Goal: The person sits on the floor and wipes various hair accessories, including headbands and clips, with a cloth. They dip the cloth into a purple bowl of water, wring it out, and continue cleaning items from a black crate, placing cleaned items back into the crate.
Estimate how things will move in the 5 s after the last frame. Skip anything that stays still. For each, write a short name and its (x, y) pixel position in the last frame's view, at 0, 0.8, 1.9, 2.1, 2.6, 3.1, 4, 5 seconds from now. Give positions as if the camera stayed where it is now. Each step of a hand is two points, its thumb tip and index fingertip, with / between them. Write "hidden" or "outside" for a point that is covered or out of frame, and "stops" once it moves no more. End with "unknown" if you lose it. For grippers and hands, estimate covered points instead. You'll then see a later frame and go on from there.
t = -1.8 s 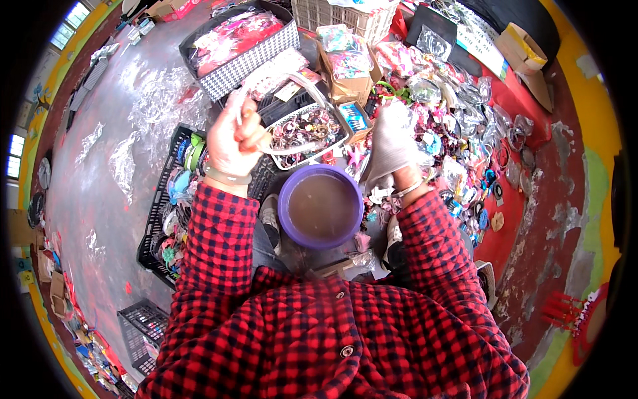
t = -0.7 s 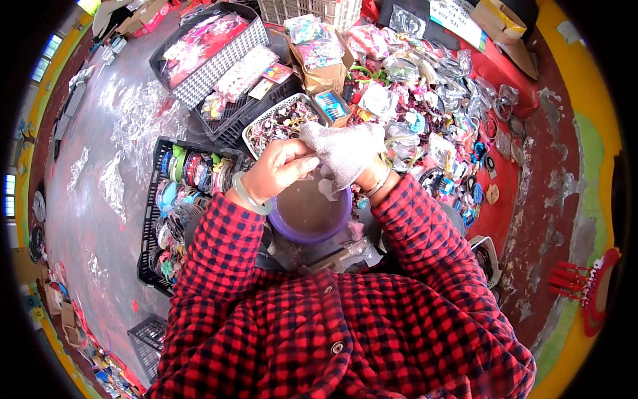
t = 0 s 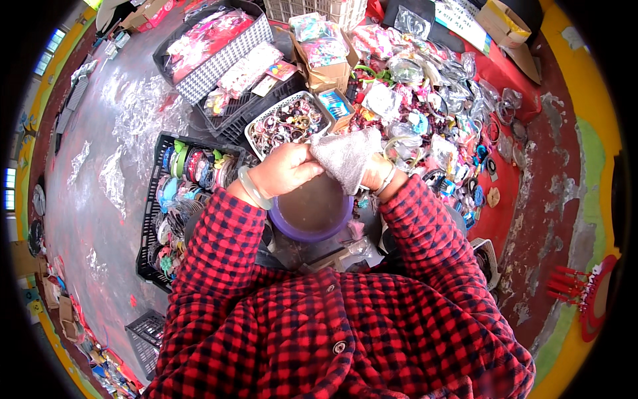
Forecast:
white headband: hidden (318, 146) (287, 84) (286, 95) (285, 110) (284, 123) (265, 124) (136, 279)
gray cleaning cloth: (347, 156) (379, 146) (366, 119) (334, 140) (330, 150) (327, 159) (332, 193) (297, 289)
left hand: (318, 167)/(323, 165) (278, 131)/(298, 154) (255, 104)/(270, 107) (277, 109)/(295, 108) (290, 114)/(304, 119) (260, 98)/(278, 103) (233, 136)/(246, 157) (113, 282)/(123, 295)
right hand: (327, 158)/(327, 153) (353, 143)/(343, 128) (342, 114)/(341, 108) (308, 128)/(300, 122) (313, 156)/(313, 132) (309, 172)/(309, 144) (309, 188)/(310, 182) (314, 190)/(295, 146)

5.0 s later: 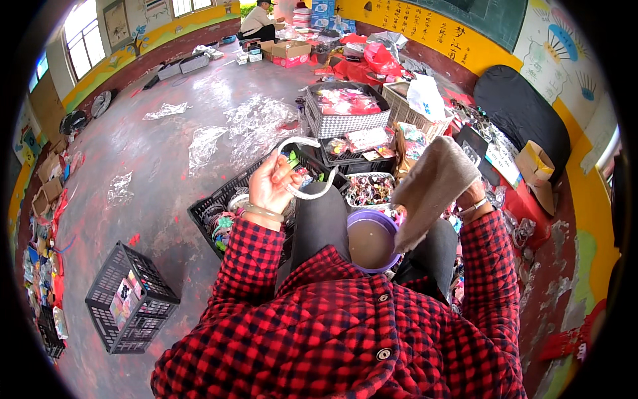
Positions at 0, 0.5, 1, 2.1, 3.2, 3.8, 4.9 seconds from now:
white headband: (307, 160) (326, 168) (353, 172) (419, 174) (338, 166) (313, 166) (281, 175)
gray cleaning cloth: (434, 185) (423, 197) (385, 229) (385, 229) hidden hidden hidden
left hand: (273, 151)/(278, 161) (297, 159)/(304, 168) (348, 163)/(358, 170) (543, 258)/(553, 263) outside (513, 222)/(532, 213) (512, 311)/(530, 291)
right hand: (438, 166)/(437, 148) (416, 196)/(412, 189) (395, 216)/(396, 215) (419, 189)/(416, 194) (345, 184)/(343, 189) (318, 183)/(315, 187) (285, 189)/(287, 192)

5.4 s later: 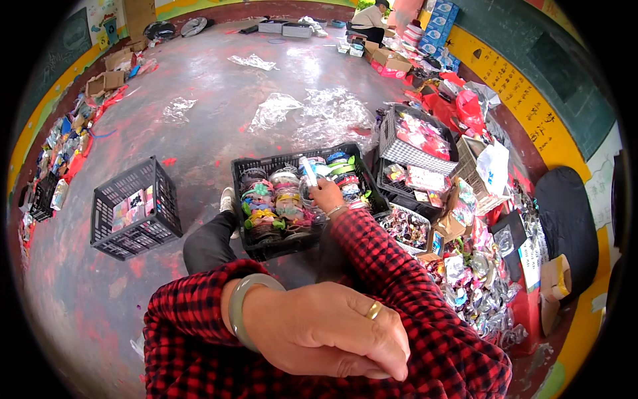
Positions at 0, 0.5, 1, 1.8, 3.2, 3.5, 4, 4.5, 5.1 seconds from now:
white headband: (308, 172) (382, 167) (383, 187) (331, 147) (325, 152) (324, 144) (280, 155) (276, 170) (281, 158)
left hand: (379, 376)/(399, 375) (304, 221)/(306, 228) (305, 224)/(302, 227) (276, 177)/(273, 172) (291, 173)/(288, 168) (291, 174)/(290, 172) (290, 180)/(292, 177) (291, 182)/(292, 179) (286, 179)/(285, 174)
right hand: (311, 188)/(314, 189) (389, 185)/(389, 187) (390, 209)/(391, 209) (355, 170)/(353, 165) (348, 172)/(347, 170) (347, 166)/(346, 162) (294, 160)/(293, 158) (287, 172)/(288, 171) (321, 199)/(320, 195)

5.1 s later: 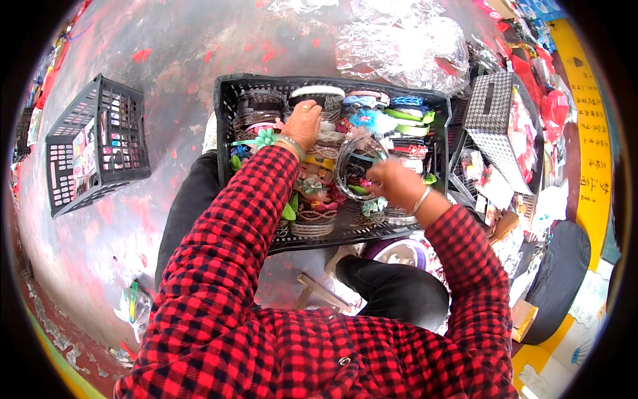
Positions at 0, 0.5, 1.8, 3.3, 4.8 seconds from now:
bundle of thin blue-gray headbands: (360, 165) (364, 165) (387, 146) (371, 149) (254, 102)
left hand: (319, 118)/(320, 107) (311, 106)/(320, 89) (310, 97)/(310, 83) (249, 106)/(251, 92) (275, 123)/(271, 111)
right hand: (370, 190)/(370, 178) (371, 202)/(371, 201) (396, 167)/(397, 163) (389, 166)/(390, 148) (271, 106)/(265, 92)

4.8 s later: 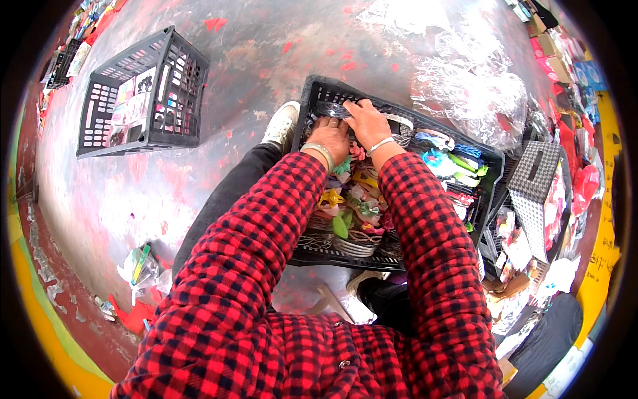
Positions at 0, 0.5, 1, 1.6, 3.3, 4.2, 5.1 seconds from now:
bundle of thin blue-gray headbands: (334, 110) (327, 110) (354, 122) stops
bundle of thin dark headbands: (410, 208) (410, 208) (410, 208) (414, 202) (337, 107) (332, 108) (342, 122)
left hand: (347, 136)/(344, 123) (346, 137)/(345, 122) (343, 132)/(343, 117) (340, 114)/(335, 97) (342, 132)/(347, 119) (339, 127)/(343, 115) (325, 124)/(333, 105)
right hand: (348, 119)/(346, 103) (346, 114)/(344, 107) (375, 132)/(364, 122) (421, 237)/(415, 228) (354, 116)/(354, 105) (352, 112)/(357, 113) (418, 239)/(416, 231)

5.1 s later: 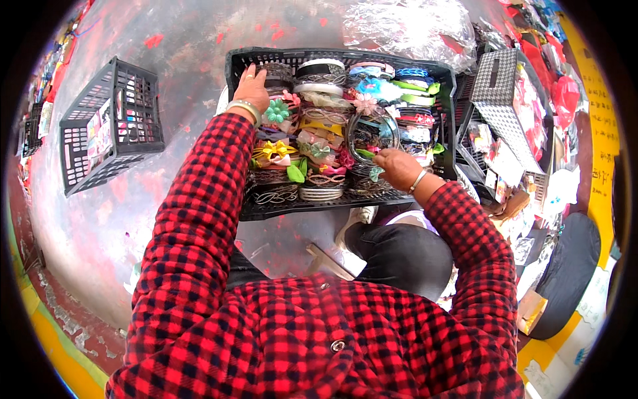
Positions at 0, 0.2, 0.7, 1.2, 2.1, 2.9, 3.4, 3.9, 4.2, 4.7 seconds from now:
bundle of silver headbands: (372, 134) (373, 138) (399, 118) (343, 93) (339, 117) (355, 122) (400, 123) (420, 113) (432, 131) (404, 127)
left hand: (261, 90)/(265, 71) (268, 107)/(270, 97) (246, 142)/(251, 139) (279, 119)/(273, 104) (274, 188)/(273, 185) (322, 178)/(327, 165) (316, 162)/(317, 137) (320, 143)/(318, 126) (328, 113)/(326, 98) (325, 110)/(320, 108)
right hand: (383, 169)/(378, 162) (381, 165)/(377, 162) (406, 142)/(413, 129) (376, 125)/(380, 93) (367, 140)/(364, 113) (377, 147)/(378, 123) (418, 147)/(422, 123) (434, 142)/(437, 120) (450, 166)/(457, 138) (423, 157)/(427, 131)

